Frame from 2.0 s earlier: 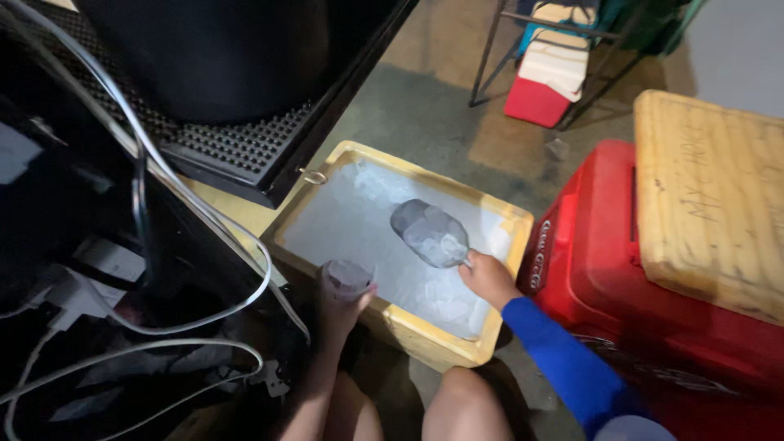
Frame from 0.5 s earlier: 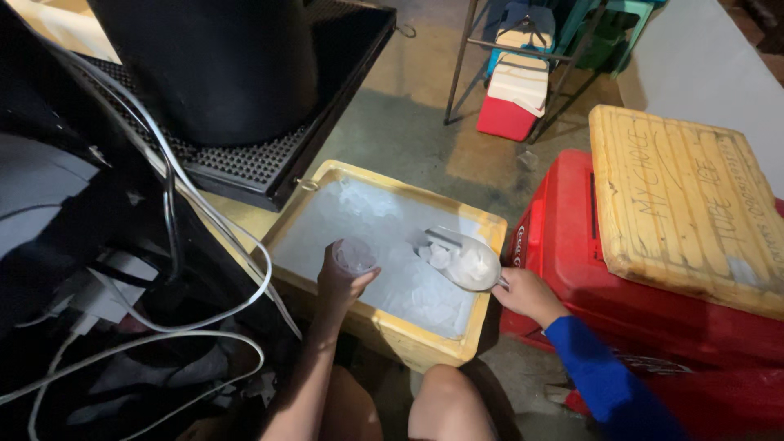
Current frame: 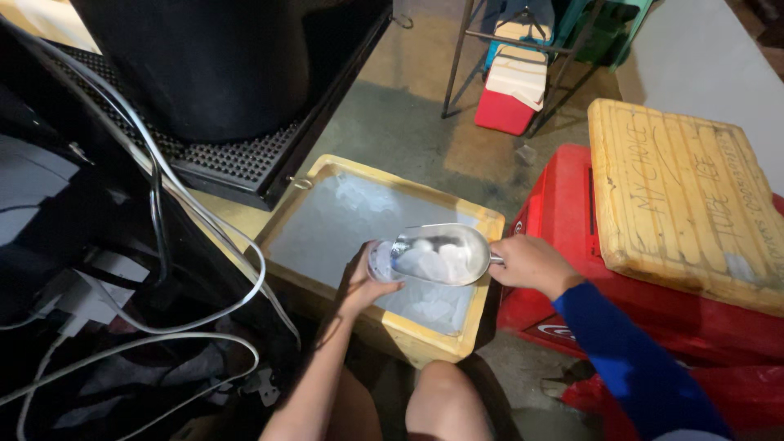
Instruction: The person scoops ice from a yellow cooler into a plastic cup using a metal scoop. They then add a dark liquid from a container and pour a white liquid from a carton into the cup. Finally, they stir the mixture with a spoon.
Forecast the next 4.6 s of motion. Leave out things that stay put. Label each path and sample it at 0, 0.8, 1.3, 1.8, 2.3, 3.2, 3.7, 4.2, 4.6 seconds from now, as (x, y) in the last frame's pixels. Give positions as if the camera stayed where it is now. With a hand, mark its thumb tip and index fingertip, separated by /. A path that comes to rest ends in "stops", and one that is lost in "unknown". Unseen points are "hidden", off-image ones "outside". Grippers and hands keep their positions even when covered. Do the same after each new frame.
metal ice scoop: (442, 255) (460, 250) (434, 289) stops
clear plastic cup with brown drink: (383, 263) (366, 265) (365, 263) (383, 276) (372, 272) (357, 274) (358, 276) (359, 280) (359, 285)
left hand: (402, 286)/(382, 241) (385, 277)/(364, 246) (383, 280)/(370, 239) (402, 305)/(377, 248) (393, 297)/(361, 245) (381, 299)/(342, 246) (384, 299)/(338, 246) (388, 304)/(336, 244) (381, 304)/(340, 248)
right hand: (493, 267)/(500, 262) (500, 270)/(508, 264) (457, 307)/(460, 304) (377, 307)/(389, 262) (363, 318)/(365, 273) (354, 312)/(352, 265) (355, 310)/(350, 262) (356, 333)/(348, 268) (373, 338)/(353, 252)

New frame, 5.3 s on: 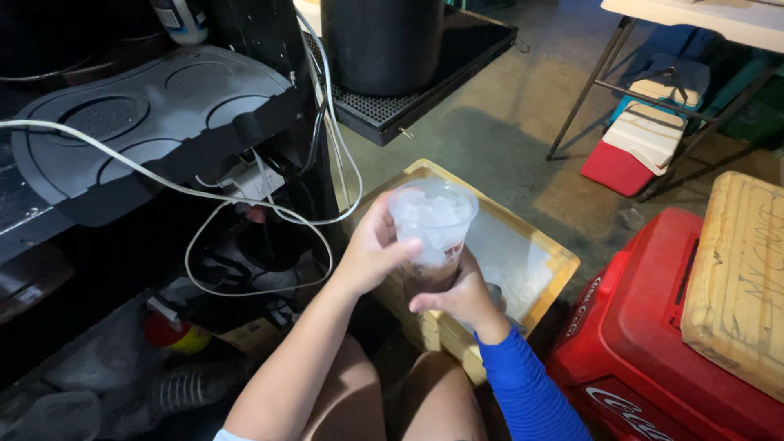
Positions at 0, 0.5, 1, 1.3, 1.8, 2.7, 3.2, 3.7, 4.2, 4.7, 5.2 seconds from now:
metal ice scoop: (495, 298) (495, 298) (495, 298) (495, 298) (495, 298) (495, 298) (495, 298) (495, 298) (517, 273) (513, 265) (492, 249)
clear plastic cup with brown drink: (432, 230) (436, 218) (428, 219) (421, 218) (386, 201) (195, 28) (298, 10) (298, 10) hidden hidden hidden
clear plastic cup with dark coffee: hidden hidden hidden hidden hidden hidden outside (225, 231) (446, 256) (444, 219) (440, 224)
left hand: (420, 245)/(418, 189) (465, 251)/(414, 174) (453, 249)/(409, 186) (446, 247)/(402, 186) (423, 242)/(366, 159) outside outside outside (474, 281)/(450, 220) (461, 223)/(433, 199) (457, 227)/(427, 205)
right hand: (409, 307)/(433, 229) (402, 276)/(440, 217) (397, 272)/(446, 226) (390, 276)/(437, 230) (377, 266)/(406, 168) outside/(218, 1) (338, 54)/outside (492, 202)/(493, 189) (526, 292)/(535, 292) (543, 287)/(543, 289) (506, 259)/(509, 264)

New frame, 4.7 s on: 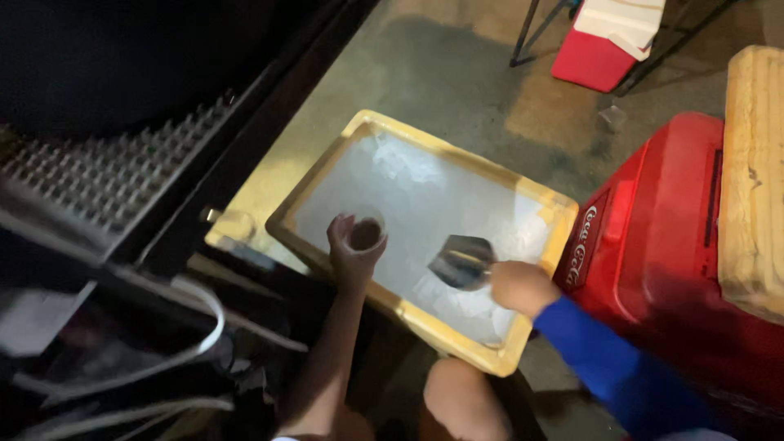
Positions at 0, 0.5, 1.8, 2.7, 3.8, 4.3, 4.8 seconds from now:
metal ice scoop: (464, 262) (438, 237) (459, 276) (485, 276) (424, 233) (424, 230) (465, 233)
clear plastic cup with dark coffee: (364, 234) (362, 238) (398, 265) (392, 261) (340, 260) (328, 265) (347, 266)
left hand: (387, 237)/(342, 214) (385, 239)/(339, 220) (406, 299)/(397, 238) (409, 293)/(382, 233) (366, 275)/(330, 238) (358, 284)/(320, 240) (372, 284)/(331, 241)
right hand: (502, 286)/(503, 285) (456, 246)/(460, 249) (519, 308)/(523, 301) (560, 321)/(560, 310) (439, 252)/(440, 250) (443, 260)/(447, 261) (524, 269)/(526, 265)

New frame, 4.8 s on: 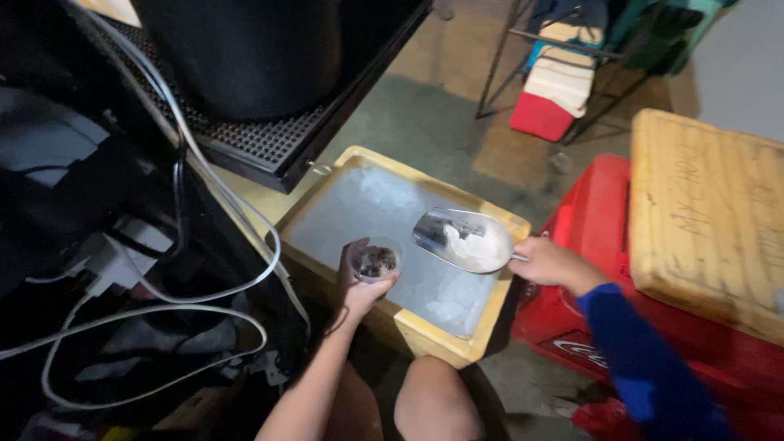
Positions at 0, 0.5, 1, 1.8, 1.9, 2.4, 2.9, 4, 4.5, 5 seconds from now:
metal ice scoop: (466, 240) (470, 260) (470, 261) (470, 239) (462, 247) (440, 243) hidden (418, 242) stops
clear plastic cup with dark coffee: (376, 262) (399, 255) (393, 253) (384, 259) (386, 258) (381, 264) (468, 216) hidden hidden hidden
left hand: (397, 275)/(365, 241) (423, 281)/(398, 230) (413, 276)/(389, 228) (403, 273)/(380, 232) (402, 278)/(387, 235) (398, 291)/(382, 243) (483, 258)/(467, 191) unknown
right hand: (513, 265)/(514, 263) (534, 280)/(541, 277) (533, 282)/(537, 280) (515, 273)/(517, 273) (495, 279)/(492, 271) (450, 271)/(453, 266) (462, 210)/(449, 204) unknown

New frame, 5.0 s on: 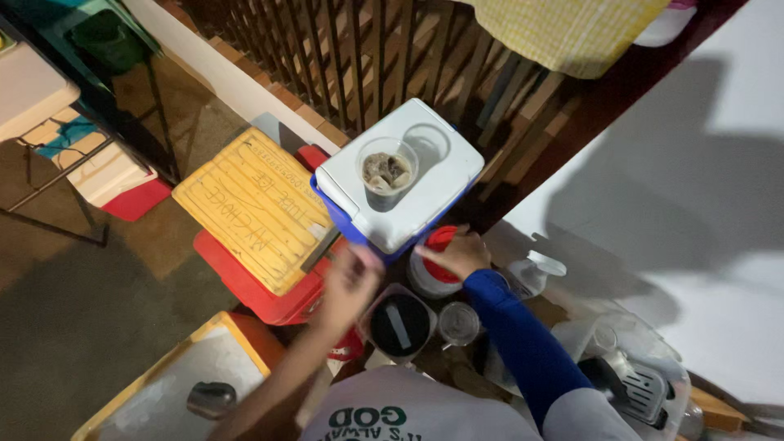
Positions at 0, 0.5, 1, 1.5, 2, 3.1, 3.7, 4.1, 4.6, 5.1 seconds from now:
clear plastic cup with dark coffee: (387, 173) (387, 173) (387, 173) (387, 173) (387, 173) (387, 173) (387, 173) (392, 183) (386, 236) (397, 300)
round red jar lid: (442, 252) (439, 256) (437, 259) (446, 269) (446, 270) (478, 220) (437, 181) stops
long dark spoon: hidden hidden hidden hidden hidden (454, 255) (454, 255) (455, 255) (451, 266) (458, 282)
left hand: (377, 271)/(371, 267) (431, 299)/(417, 269) (429, 297)/(415, 270) (427, 302)/(418, 273) (422, 299)/(421, 277) (417, 301)/(415, 280) (389, 238)/(331, 180) (413, 208)/(357, 156) (401, 269)/(375, 208) (411, 323)/(396, 273)
right hand: (418, 253)/(468, 231) (424, 267)/(459, 238) (428, 278)/(449, 238) (435, 250)/(452, 245) (421, 255)/(429, 248) (467, 259)/(483, 195) (473, 227)/(478, 232) (449, 255)/(454, 258) (474, 267)/(466, 270) (497, 312)/(488, 305)

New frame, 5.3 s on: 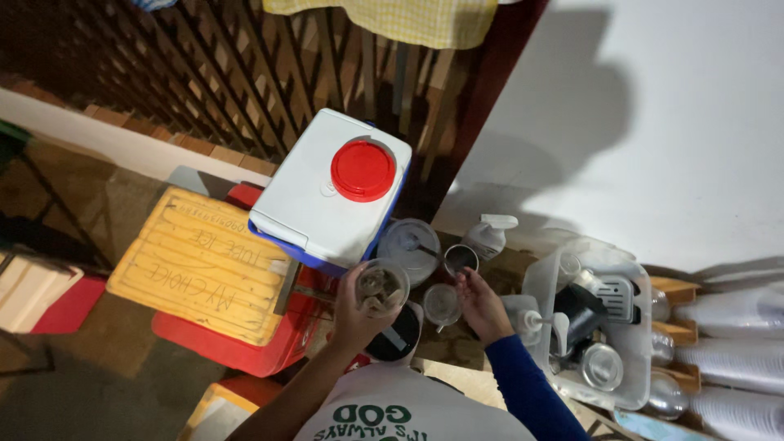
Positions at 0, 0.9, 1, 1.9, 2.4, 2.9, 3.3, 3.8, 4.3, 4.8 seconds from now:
clear plastic cup with dark coffee: (381, 288) (404, 262) (403, 263) (373, 292) (373, 289) (388, 280) (402, 260) (402, 260) (397, 258) (350, 271)
long dark spoon: (439, 256) (444, 294) (436, 290) (411, 257) (420, 255) (450, 258) (453, 267) (437, 288) (459, 247) (407, 239)
left hand: (399, 306)/(365, 264) (422, 283)/(393, 240) (419, 284)/(391, 238) (388, 308)/(358, 267) (389, 305)/(359, 265) (405, 300)/(377, 257) (413, 285)/(386, 240) (416, 284)/(391, 236) (411, 280)/(382, 234) (370, 296)/(330, 245)
right hand: (475, 273)/(467, 269) (492, 314)/(484, 305) (481, 325)/(474, 316) (425, 250)/(422, 254) (470, 268)/(460, 267) (498, 277)/(486, 274) (512, 283)/(500, 279) (478, 322)/(475, 314) (532, 269)/(520, 267) (414, 241)/(414, 238)

